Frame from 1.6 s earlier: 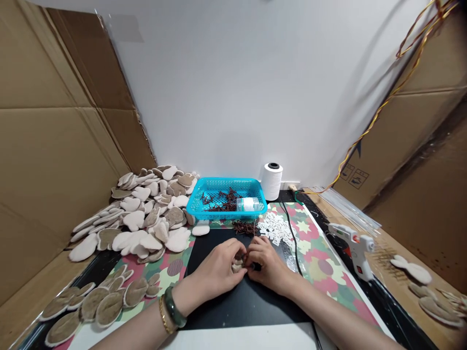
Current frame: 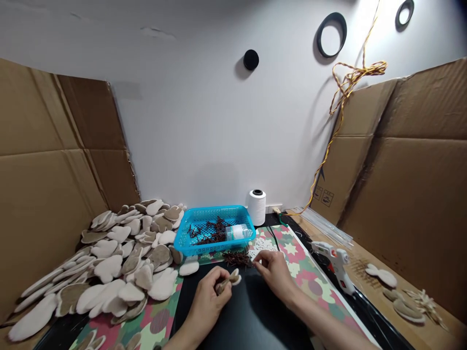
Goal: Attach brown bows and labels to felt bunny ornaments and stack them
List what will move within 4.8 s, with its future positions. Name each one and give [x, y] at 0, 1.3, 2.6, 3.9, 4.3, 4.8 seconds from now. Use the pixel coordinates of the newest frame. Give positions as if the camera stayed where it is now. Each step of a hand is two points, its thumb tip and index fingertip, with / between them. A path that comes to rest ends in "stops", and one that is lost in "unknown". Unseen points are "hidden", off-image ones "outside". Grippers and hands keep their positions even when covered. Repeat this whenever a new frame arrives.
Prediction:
brown and cream felt bunny: [229, 281] [262, 303] [257, 308] [244, 300] [258, 308] [256, 300]
thin white thread: [250, 255] [250, 268] [248, 269] [241, 267] [245, 265] hidden
left hand: [235, 283]/[230, 288] [256, 306]/[263, 311] [251, 313]/[258, 312] [247, 299]/[252, 301] [250, 305]/[260, 305] [248, 300]/[256, 302]
right hand: [256, 264]/[253, 269] [266, 271]/[264, 281] [263, 288]/[260, 286] [257, 288]/[250, 296] [255, 297]/[257, 299] [253, 293]/[245, 284]

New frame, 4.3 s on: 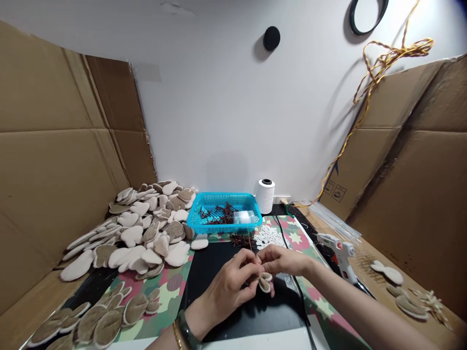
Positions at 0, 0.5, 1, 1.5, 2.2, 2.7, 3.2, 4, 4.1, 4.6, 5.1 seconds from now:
brown and cream felt bunny: [260, 281] [259, 274] [238, 253] [241, 260] [242, 249] [243, 258] [245, 252] [144, 306] [146, 303] [141, 302] [141, 302]
brown and cream felt bunny: [199, 243] [199, 243] [199, 243] [199, 243] [199, 243] [199, 243] [199, 243] [198, 245] [198, 244] [246, 278] [247, 273]
left hand: [252, 278]/[262, 279] [251, 273]/[259, 275] [238, 255]/[239, 257] [238, 260]/[242, 262] [243, 255]/[242, 258] [240, 259]/[243, 258] [247, 253]/[237, 247] [154, 298]/[157, 294] [162, 285]/[165, 284] [238, 285]/[243, 291] [242, 280]/[244, 284]
right hand: [258, 271]/[260, 274] [256, 268]/[249, 260] [247, 261]/[247, 270] [246, 248]/[247, 252] [235, 243]/[241, 249] [249, 231]/[249, 241] [250, 243]/[251, 243] [205, 251]/[202, 248] [206, 249]/[204, 251] [244, 266]/[236, 276] [256, 277]/[251, 285]

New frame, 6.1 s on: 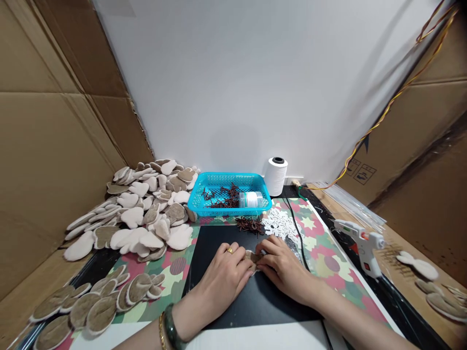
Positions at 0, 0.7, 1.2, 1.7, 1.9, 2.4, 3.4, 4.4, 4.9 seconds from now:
brown and cream felt bunny: [252, 260] [249, 260] [250, 264] [249, 267] [249, 267] [255, 266] [256, 247] [271, 254] [273, 258]
thin white thread: hidden hidden hidden hidden hidden [263, 224] [270, 251] [279, 284] [275, 260]
left hand: [250, 268]/[251, 270] [249, 266]/[251, 266] [252, 269]/[256, 265] [250, 269]/[254, 269] [249, 269]/[255, 270] [248, 268]/[252, 267] [263, 242]/[255, 246] [265, 256]/[266, 255] [265, 255]/[269, 256]
right hand: [259, 263]/[260, 273] [260, 265]/[260, 271] [260, 266]/[260, 271] [262, 265]/[259, 270] [262, 264]/[259, 270] [262, 226]/[262, 228] [274, 277]/[275, 284] [289, 331]/[291, 342] [279, 267]/[275, 248]

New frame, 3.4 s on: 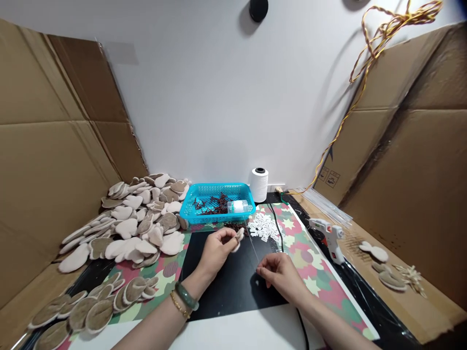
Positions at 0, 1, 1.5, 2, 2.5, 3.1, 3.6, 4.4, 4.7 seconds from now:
brown and cream felt bunny: [236, 239] [249, 247] [250, 249] [248, 250] [245, 248] [244, 247] [243, 246] [249, 252] [245, 246]
thin white thread: [253, 249] [261, 276] [257, 255] [253, 263] [248, 263] [247, 243] [246, 250] [244, 229] [240, 258]
left hand: [245, 238]/[239, 243] [249, 253]/[250, 252] [247, 251]/[251, 251] [244, 250]/[249, 251] [240, 251]/[247, 251] [240, 250]/[247, 251] [238, 247]/[242, 248] [242, 251]/[249, 251] [239, 247]/[244, 247]
right hand: [257, 270]/[258, 276] [267, 312]/[271, 324] [260, 260]/[257, 245] [259, 269]/[257, 284] [252, 261]/[253, 275] [250, 250]/[247, 262] [249, 255]/[247, 266] [249, 248]/[247, 252] [241, 271]/[240, 280]

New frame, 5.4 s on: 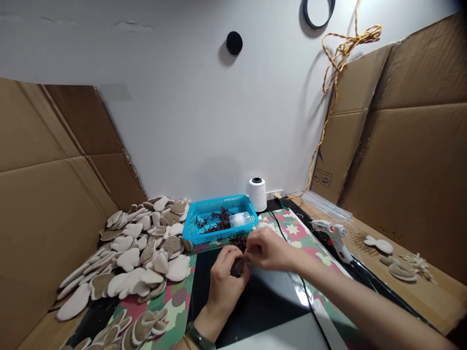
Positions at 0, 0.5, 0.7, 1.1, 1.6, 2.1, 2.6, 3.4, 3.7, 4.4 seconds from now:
brown and cream felt bunny: [239, 265] [252, 268] [240, 257] [244, 256] [238, 251] [252, 262] [248, 255] [247, 265] [243, 268] [246, 269]
left hand: [241, 262]/[246, 262] [247, 269]/[252, 268] [241, 259]/[242, 258] [246, 255]/[240, 253] [240, 250]/[235, 250] [258, 264]/[251, 262] [251, 256]/[244, 249] [249, 252]/[244, 259] [241, 248]/[238, 257] [248, 252]/[243, 262]
right hand: [251, 257]/[251, 261] [247, 250]/[251, 254] [244, 259]/[247, 267] [246, 255]/[250, 259] [235, 247]/[242, 250] [227, 237]/[230, 239] [245, 247]/[249, 251] [242, 271]/[244, 255] [240, 272]/[243, 263] [240, 281]/[245, 265]

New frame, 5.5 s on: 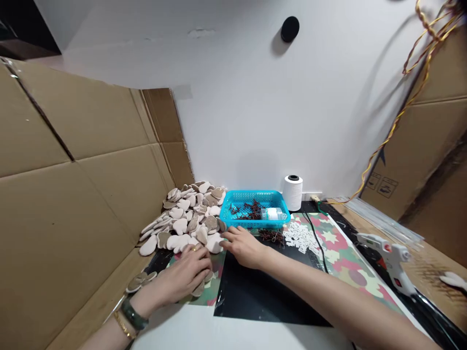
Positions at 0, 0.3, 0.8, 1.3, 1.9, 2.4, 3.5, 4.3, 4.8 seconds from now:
brown and cream felt bunny: [221, 240] [216, 243] [268, 274] [267, 261] [264, 261] [263, 261] [263, 265] [263, 265] [267, 264]
left hand: [211, 267]/[212, 276] [203, 272]/[207, 280] [264, 279]/[267, 283] [267, 270]/[270, 270] [264, 268]/[266, 271] [265, 268]/[267, 271] [266, 270]/[270, 265] [262, 268]/[266, 269] [263, 265]/[266, 271]
right hand: [230, 250]/[224, 250] [221, 243]/[219, 247] [274, 273]/[271, 269] [275, 268]/[269, 269] [271, 266]/[271, 272] [270, 266]/[272, 272] [274, 271]/[271, 271] [276, 270]/[272, 273] [292, 244]/[291, 248]

